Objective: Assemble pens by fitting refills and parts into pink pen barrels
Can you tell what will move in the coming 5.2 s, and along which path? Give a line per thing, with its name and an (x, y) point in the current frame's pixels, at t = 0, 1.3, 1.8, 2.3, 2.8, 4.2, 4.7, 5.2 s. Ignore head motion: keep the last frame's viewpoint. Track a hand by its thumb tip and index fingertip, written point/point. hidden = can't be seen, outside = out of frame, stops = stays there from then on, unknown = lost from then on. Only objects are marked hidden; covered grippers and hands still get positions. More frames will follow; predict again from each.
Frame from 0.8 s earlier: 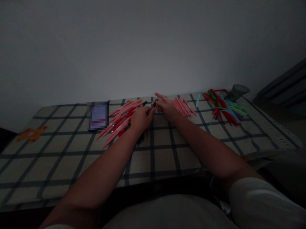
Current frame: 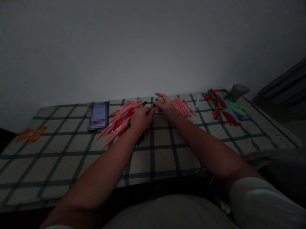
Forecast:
right hand: (152, 101)/(154, 94) (152, 101)/(152, 99) (153, 100)/(152, 97) (153, 102)/(153, 97) (153, 101)/(153, 98) (155, 99)/(152, 101) stops

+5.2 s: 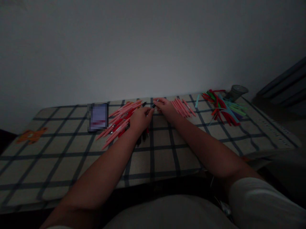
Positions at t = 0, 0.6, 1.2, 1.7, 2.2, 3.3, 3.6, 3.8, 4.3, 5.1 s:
black pen lower barrel: (149, 111) (148, 110) (148, 110) (148, 110) (148, 111) (148, 111) (148, 111) (148, 111) (148, 111) (141, 108)
black pen top half with clip: (156, 104) (155, 102) (155, 103) (158, 100) (165, 95) (164, 104) (164, 105) stops
black ink refill: hidden hidden hidden (153, 105) (155, 102) (154, 103) (154, 103) (154, 104) (154, 104) (161, 96)
left hand: (153, 110)/(153, 112) (153, 109)/(152, 111) (152, 109)/(151, 107) (152, 109)/(152, 106) (152, 109)/(152, 107) (152, 108)/(151, 107) (152, 108)/(151, 107) (152, 108)/(151, 107) (152, 109)/(152, 108) (146, 105)/(146, 102)
right hand: (153, 102)/(153, 101) (154, 102)/(153, 94) (153, 100)/(155, 105) (157, 96)/(156, 100) (164, 89)/(164, 97) (163, 106)/(161, 103) (164, 107)/(162, 106) (163, 104)/(161, 101) (157, 105)/(154, 102) (166, 99)/(165, 99)

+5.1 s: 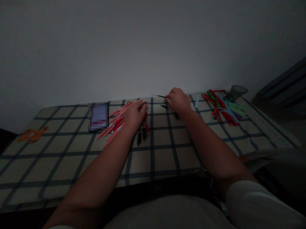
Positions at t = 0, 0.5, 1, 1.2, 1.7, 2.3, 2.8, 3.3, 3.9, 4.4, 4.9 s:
black pen lower barrel: (141, 107) (142, 107) (142, 108) (142, 108) (143, 107) (147, 110) (146, 111) stops
black ink refill: (161, 96) (160, 103) (161, 107) stops
left hand: (147, 105)/(146, 102) (148, 106)/(147, 102) (150, 105)/(149, 103) (150, 105)/(149, 102) (150, 106)/(149, 102) (155, 110)/(155, 106) (154, 109)/(155, 106) (152, 108)/(153, 105) stops
right hand: (166, 98)/(165, 99) (165, 106)/(166, 106) (164, 110)/(167, 111) (164, 111)/(167, 111) (165, 111)/(167, 111) (164, 107)/(166, 107) (164, 107)/(166, 108) (164, 108)/(165, 109) stops

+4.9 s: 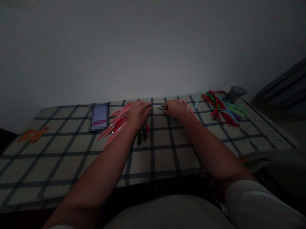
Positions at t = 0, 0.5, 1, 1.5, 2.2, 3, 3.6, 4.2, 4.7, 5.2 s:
black pen lower barrel: (144, 111) (140, 107) (139, 106) (141, 108) (139, 106) (143, 108) (147, 111) (147, 111) (145, 109) (145, 109)
black ink refill: (161, 109) (160, 98) (156, 104) (154, 106) (152, 104) (152, 107) (154, 110) (154, 109) (152, 106) (152, 106)
left hand: (151, 108)/(151, 104) (146, 103)/(147, 101) (143, 103)/(143, 100) (146, 106)/(147, 103) (143, 104)/(144, 102) (147, 108)/(148, 105) (150, 112)/(152, 109) (150, 112)/(152, 109) (149, 109)/(149, 106) (149, 109)/(149, 107)
right hand: (166, 110)/(166, 111) (165, 102)/(164, 102) (161, 106)/(160, 106) (161, 108)/(160, 108) (161, 106)/(159, 106) (159, 109)/(157, 109) (156, 110)/(155, 110) (155, 109)/(155, 110) (159, 104)/(159, 98) (163, 109)/(163, 108)

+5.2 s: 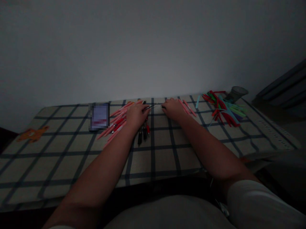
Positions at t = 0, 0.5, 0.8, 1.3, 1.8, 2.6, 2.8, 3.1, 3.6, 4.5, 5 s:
black pen lower barrel: (146, 109) (146, 109) (146, 109) (150, 114) (149, 112) (145, 108) stops
black pen top half with clip: (164, 107) (164, 107) (165, 108) (164, 107) (164, 106) (163, 98) (163, 97) (164, 97) (162, 98) stops
black ink refill: (153, 106) (153, 106) (153, 106) (157, 112) (156, 110) (152, 105) stops
left hand: (150, 109)/(150, 106) (150, 109)/(150, 106) (150, 109)/(150, 106) (153, 115)/(153, 113) (152, 114)/(152, 112) (148, 108)/(148, 106) stops
right hand: (163, 108)/(163, 108) (166, 109)/(164, 108) (165, 110)/(165, 109) (163, 108)/(163, 107) (163, 108)/(163, 106) (161, 101)/(161, 99) (160, 97)/(162, 97) (163, 95)/(165, 98) (161, 96)/(163, 99) (160, 98)/(162, 100) (160, 97)/(161, 100)

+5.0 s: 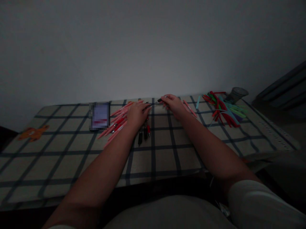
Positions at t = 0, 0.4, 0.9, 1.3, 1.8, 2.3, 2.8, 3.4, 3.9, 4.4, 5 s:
black pen top half with clip: (162, 99) (158, 103) (157, 103) (157, 104) (158, 106) (155, 102) (156, 103) (158, 106) (158, 106) (156, 103) (158, 105)
left hand: (150, 108)/(151, 105) (151, 109)/(152, 106) (152, 109)/(152, 106) (153, 109)/(153, 107) (154, 110)/(155, 107) (151, 108)/(151, 106) (152, 108)/(152, 106) (154, 111)/(154, 111) stops
right hand: (160, 97)/(161, 100) (157, 102)/(158, 103) (156, 102)/(157, 103) (156, 104)/(158, 106) (156, 101)/(160, 109) (155, 102)/(157, 103) (157, 103)/(159, 105) (156, 101)/(160, 108) (156, 101)/(161, 109) (154, 103)/(156, 105) (154, 104)/(160, 110)

